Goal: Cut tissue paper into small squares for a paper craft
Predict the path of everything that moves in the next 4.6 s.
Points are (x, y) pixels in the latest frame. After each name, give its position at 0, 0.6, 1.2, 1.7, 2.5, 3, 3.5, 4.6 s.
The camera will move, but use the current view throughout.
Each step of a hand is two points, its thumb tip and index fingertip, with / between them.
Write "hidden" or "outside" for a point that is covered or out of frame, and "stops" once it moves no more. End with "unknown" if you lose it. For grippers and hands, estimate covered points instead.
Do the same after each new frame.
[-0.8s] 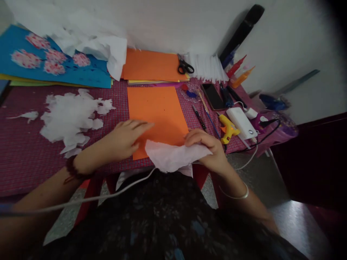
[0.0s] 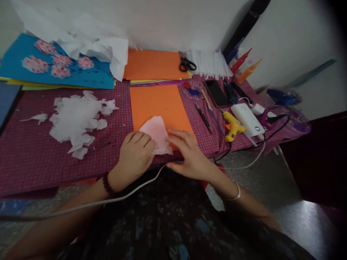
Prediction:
white tissue paper sheet: (156, 135) (152, 141) (152, 143) (162, 123) stops
left hand: (153, 149)/(154, 150) (142, 160)/(146, 159) (141, 137)/(137, 137) (153, 122)/(152, 115) (147, 130)/(138, 135) (147, 130)/(138, 136) (145, 133)/(139, 136) (157, 158)/(161, 142)
right hand: (169, 160)/(163, 140) (170, 151)/(167, 152) (168, 147)/(169, 150) (171, 138)/(172, 141) (178, 132)/(174, 131) (173, 139)/(171, 129) (178, 135)/(173, 127) (180, 142)/(169, 138)

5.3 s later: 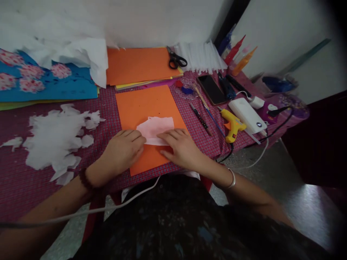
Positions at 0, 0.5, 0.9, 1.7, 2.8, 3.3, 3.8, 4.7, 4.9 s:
white tissue paper sheet: (155, 131) (144, 132) (142, 133) (163, 152) (134, 152) (132, 136) (129, 144) (118, 168) (114, 175)
black-handled scissors: (175, 58) (175, 58) (175, 58) (175, 58) (170, 54) (183, 41) (201, 162) (181, 176) (177, 179)
left hand: (140, 144)/(142, 145) (134, 132)/(143, 123) (139, 130)/(136, 128) (150, 157)/(151, 150) (136, 134)/(134, 140) (127, 123)/(127, 124) unknown
right hand: (160, 149)/(156, 137) (152, 138)/(158, 142) (151, 134)/(152, 136) (169, 160)/(163, 147) (171, 60)/(172, 57) (185, 56)/(189, 42) (209, 192)/(188, 151) (214, 195)/(180, 183) (209, 191)/(173, 181)

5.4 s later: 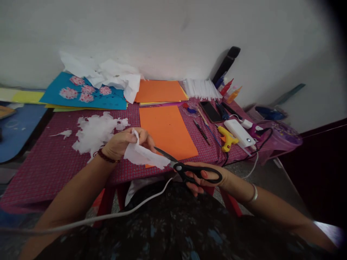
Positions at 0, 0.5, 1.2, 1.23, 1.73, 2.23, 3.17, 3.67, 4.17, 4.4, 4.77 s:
white tissue paper sheet: (143, 155) (144, 151) (144, 152) (144, 152) (152, 146) (152, 145) (155, 144) (151, 142) (151, 143) (151, 145) (150, 146)
black-handled scissors: (182, 169) (184, 165) (181, 166) (181, 166) (182, 159) (180, 160) (178, 156) stops
left hand: (138, 140)/(139, 145) (139, 137)/(139, 142) (140, 140)/(139, 142) (140, 140)/(140, 141) (149, 138)/(150, 130) (148, 137)/(146, 131) (152, 139)/(155, 131) (143, 120)/(150, 132) (152, 136)/(150, 137) (150, 133)/(149, 136) (151, 136)/(150, 140)
right hand: (205, 174)/(179, 172) (205, 173)/(182, 172) (204, 175)/(180, 176) (205, 174)/(180, 176) (203, 168)/(185, 173) (201, 171)/(183, 174) (194, 162)/(181, 169) (190, 158)/(181, 163) (191, 161)/(182, 163) (193, 164)/(181, 167) (195, 164)/(184, 169)

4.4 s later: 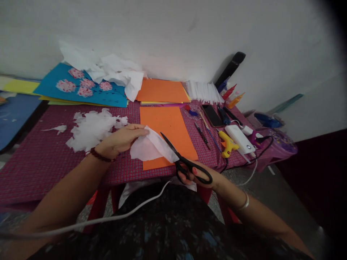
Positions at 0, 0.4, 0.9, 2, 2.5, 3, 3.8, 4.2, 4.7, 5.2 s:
white tissue paper sheet: (151, 147) (150, 148) (151, 153) (148, 147) (142, 141) stops
black-handled scissors: (182, 161) (181, 160) (176, 159) (184, 148) (174, 146) (122, 153) (100, 149) (110, 139) (108, 141) (109, 136)
narrow white tissue strip: hidden hidden hidden hidden (122, 126) (33, 142) (60, 150) (71, 134) stops
left hand: (151, 134)/(149, 137) (151, 138)/(150, 141) (153, 145)/(151, 146) (136, 136)/(150, 132) (129, 120)/(124, 125) (27, 145)/(47, 144) (59, 153)/(73, 144) (68, 136)/(66, 141) (76, 132)/(72, 137) (72, 135)/(66, 138)
right hand: (194, 169)/(181, 171) (196, 170)/(183, 174) (193, 171)/(178, 173) (196, 159)/(180, 158) (188, 158)/(171, 156) (136, 158)/(130, 171) (102, 155)/(113, 166) (112, 145)/(117, 156) (106, 148)/(114, 155) (109, 141)/(120, 148)

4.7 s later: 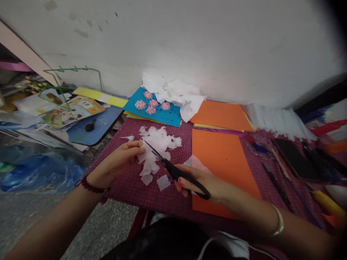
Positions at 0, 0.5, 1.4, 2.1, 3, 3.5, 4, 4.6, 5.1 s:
black-handled scissors: (171, 168) (173, 163) (167, 162) (173, 159) (217, 160) (227, 159) (229, 158) (229, 159) (235, 160)
narrow white tissue strip: (144, 150) (144, 149) (143, 142) (149, 141) hidden hidden hidden hidden hidden
left hand: (147, 152)/(142, 153) (144, 153)/(138, 153) (148, 145)/(142, 148) (150, 146)/(155, 132) (149, 141)/(150, 135) (165, 179)/(166, 175) (168, 182)/(163, 182) (158, 138)/(153, 136) (185, 174)/(181, 175)
right hand: (175, 182)/(170, 182) (178, 173)/(178, 176) (169, 170)/(170, 173) (188, 164)/(172, 174) (239, 172)/(215, 172) (243, 172)/(222, 171) (243, 169)/(225, 168) (241, 169)/(224, 167) (237, 172)/(228, 163)

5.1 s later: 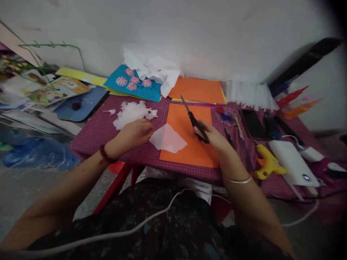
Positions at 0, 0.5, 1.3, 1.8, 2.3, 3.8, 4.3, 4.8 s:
white tissue paper sheet: (168, 139) (168, 138) (170, 143) (175, 143) (176, 143) (176, 150) (176, 150) (169, 146)
black-handled scissors: (194, 121) (201, 136) stops
left hand: (153, 133)/(151, 136) (162, 152)/(169, 142) (157, 144)/(163, 134) (163, 147)/(168, 142) (169, 138)/(166, 142) (165, 146)/(166, 142) (163, 148)/(166, 139) (165, 127)/(170, 122)
right hand: (192, 128)/(191, 125) (207, 147)/(206, 138) (182, 153)/(178, 152) (188, 148)/(187, 154) (186, 148)/(185, 135) (194, 155)/(195, 143) (190, 155)/(192, 143) (186, 150)/(186, 137)

